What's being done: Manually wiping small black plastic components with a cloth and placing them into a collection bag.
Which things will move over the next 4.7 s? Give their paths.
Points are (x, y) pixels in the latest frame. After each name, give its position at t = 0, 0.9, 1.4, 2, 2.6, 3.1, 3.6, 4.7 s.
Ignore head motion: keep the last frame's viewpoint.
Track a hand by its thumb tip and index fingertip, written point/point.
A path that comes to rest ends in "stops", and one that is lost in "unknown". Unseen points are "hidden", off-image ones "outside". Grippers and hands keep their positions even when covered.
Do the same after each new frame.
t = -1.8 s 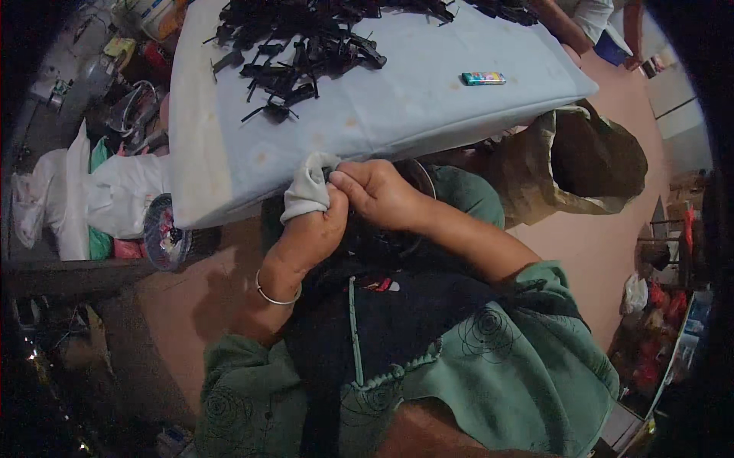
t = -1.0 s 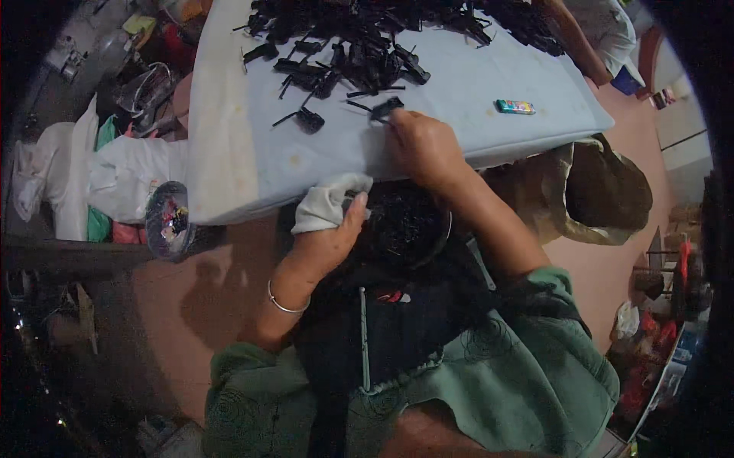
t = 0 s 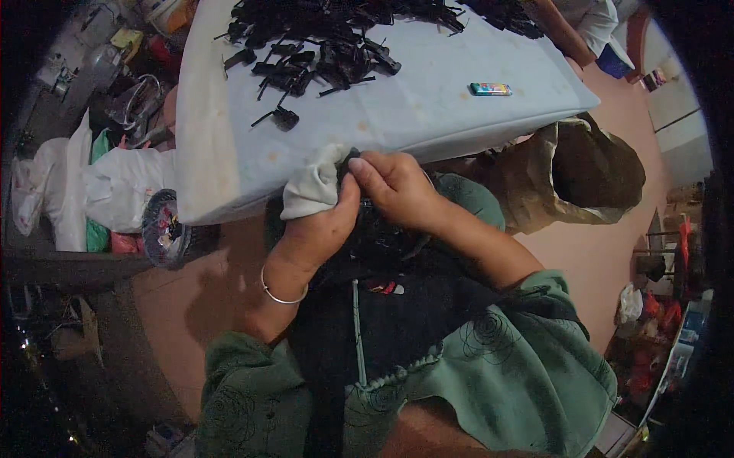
white cloth: (312, 183) (315, 185) (304, 176) (312, 181) (315, 202) (252, 187) (327, 197) (319, 196)
black plastic component: (284, 118) (284, 118) (284, 118) (284, 118) (284, 118) (308, 148) hidden (354, 175)
left hand: (349, 175)/(344, 154) (349, 181)/(343, 156) (347, 169)/(341, 153) (344, 181)/(346, 160) (354, 206)/(349, 170) (277, 172)/(280, 154) (358, 215)/(368, 182) (357, 190)/(351, 168)
right hand: (350, 168)/(359, 180) (353, 171)/(354, 186) (372, 177)/(367, 172) (359, 177)/(372, 184) (351, 158)/(366, 160) (315, 157)/(323, 140) (362, 168)/(361, 156) (360, 177)/(361, 194)

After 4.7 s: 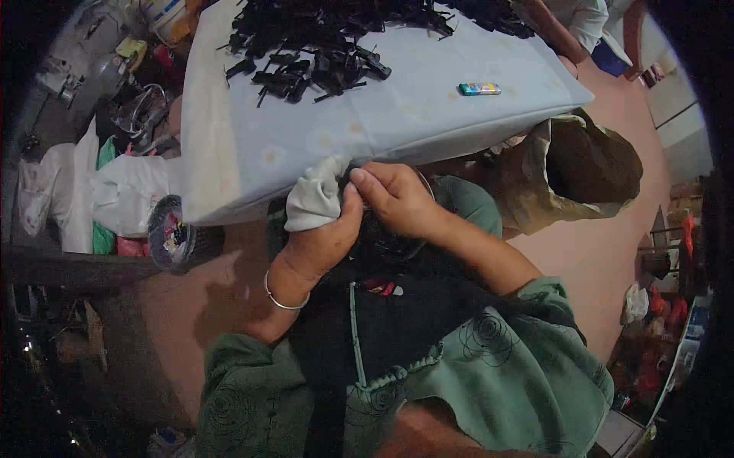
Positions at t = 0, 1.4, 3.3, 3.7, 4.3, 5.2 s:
white cloth: (314, 196) (326, 187) (246, 62) (277, 154) (318, 179) (305, 189)
black plastic component: hidden hidden hidden (395, 109) (359, 161) (336, 166)
left hand: (351, 189)/(344, 168) (353, 187)/(354, 165) (274, 58)/(276, 46) (298, 145)/(305, 144) (356, 166)/(355, 151) (340, 178)/(342, 165)
right hand: (353, 177)/(355, 193) (358, 178)/(370, 194) (409, 153)/(423, 154) (388, 121)/(400, 124) (378, 196)/(392, 178) (368, 188)/(369, 177)

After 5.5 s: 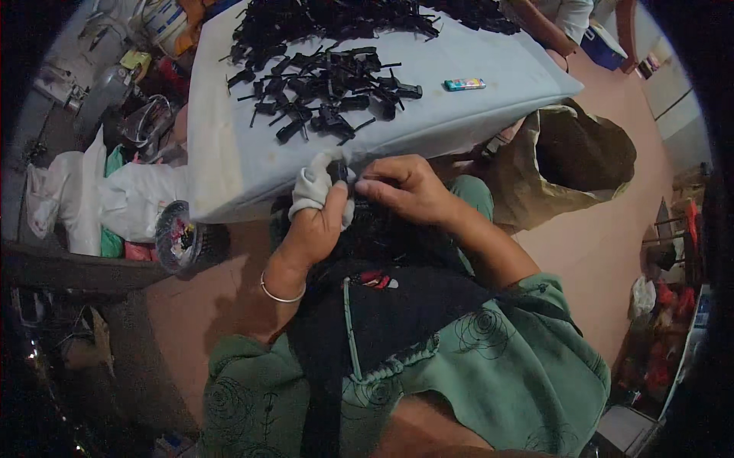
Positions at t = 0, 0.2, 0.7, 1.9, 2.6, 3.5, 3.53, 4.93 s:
white cloth: (312, 185) (314, 185) (322, 189) (325, 177) (317, 179) (326, 181) (326, 180) (312, 129)
black plastic component: (338, 126) (338, 126) (338, 126) (360, 169) (345, 167) (348, 173) (348, 173) hidden
left hand: (341, 180)/(346, 161) (345, 188)/(351, 167) (349, 191)/(349, 168) (363, 181)/(365, 165) (352, 173)/(346, 154) (350, 178)/(354, 159) (349, 179)/(352, 160) (347, 121)/(334, 102)
right hand: (364, 189)/(364, 183) (358, 180)/(366, 186) (355, 175)/(363, 179) (362, 157)/(370, 158) (359, 168)/(359, 179) (355, 180)/(363, 186) (352, 179)/(361, 186) (353, 123)/(361, 118)

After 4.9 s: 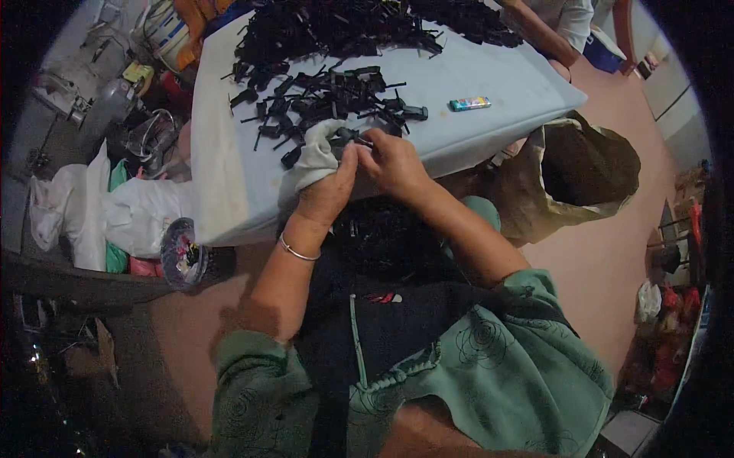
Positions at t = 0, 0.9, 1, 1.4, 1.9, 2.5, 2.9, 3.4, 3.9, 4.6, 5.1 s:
white cloth: (317, 155) (314, 193) (316, 198) (321, 206) (305, 195) (324, 204) (326, 204) (332, 210) (327, 210) (316, 191) (315, 199)
black plastic component: (345, 137) (344, 178) (346, 181) (348, 188) (332, 179) (349, 196) (352, 199) (350, 203) hidden hidden hidden
black plastic component: hidden (350, 142) (350, 142) (350, 142) (350, 142) (350, 142) (350, 142) (350, 142) (350, 142) (345, 188) (356, 194)
left hand: (351, 145)/(338, 126) (351, 189)/(347, 168) (351, 191)/(346, 173) (352, 198)/(347, 177) (340, 187)/(333, 167) (354, 204)/(356, 182) (357, 212)/(362, 186) (354, 211)/(355, 191) (356, 208)/(354, 182) (351, 186)/(340, 168) (351, 191)/(346, 188)
right hand: (357, 147)/(365, 141) (352, 177)/(364, 186) (352, 179)/(361, 189) (353, 188)/(364, 201) (368, 195)/(369, 190) (361, 202)/(368, 198) (363, 199)/(374, 208) (353, 204)/(358, 217) (363, 185)/(371, 185) (372, 214)/(361, 200) (367, 223)/(362, 211)

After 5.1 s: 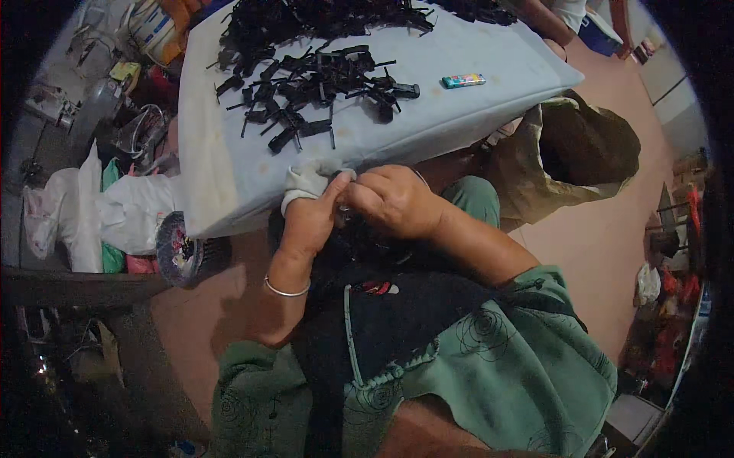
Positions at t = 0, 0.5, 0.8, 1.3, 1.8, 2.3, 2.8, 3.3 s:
white cloth: (305, 183) (315, 187) (308, 188) (315, 192) (302, 179) (323, 184) (321, 190) (304, 155)
black plastic component: (347, 176) (354, 171) (347, 171) (345, 175) (330, 162) (344, 178) hidden hidden
black plastic component: (407, 90) (407, 90) (407, 90) (407, 90) (407, 90) (407, 90) (405, 91) (355, 144)
left hand: (343, 173)/(337, 170) (348, 187)/(341, 169) (352, 183)/(349, 167) (350, 185)/(340, 163) (333, 172)/(331, 152) (349, 188)/(350, 168) (357, 184)/(357, 159) (336, 152)/(343, 132)
right hand: (360, 206)/(355, 194) (347, 191)/(362, 179) (357, 173)/(367, 174) (351, 175)/(353, 187) (368, 185)/(365, 173) (356, 182)/(366, 189) (388, 114)/(400, 110) (371, 152)/(372, 132)

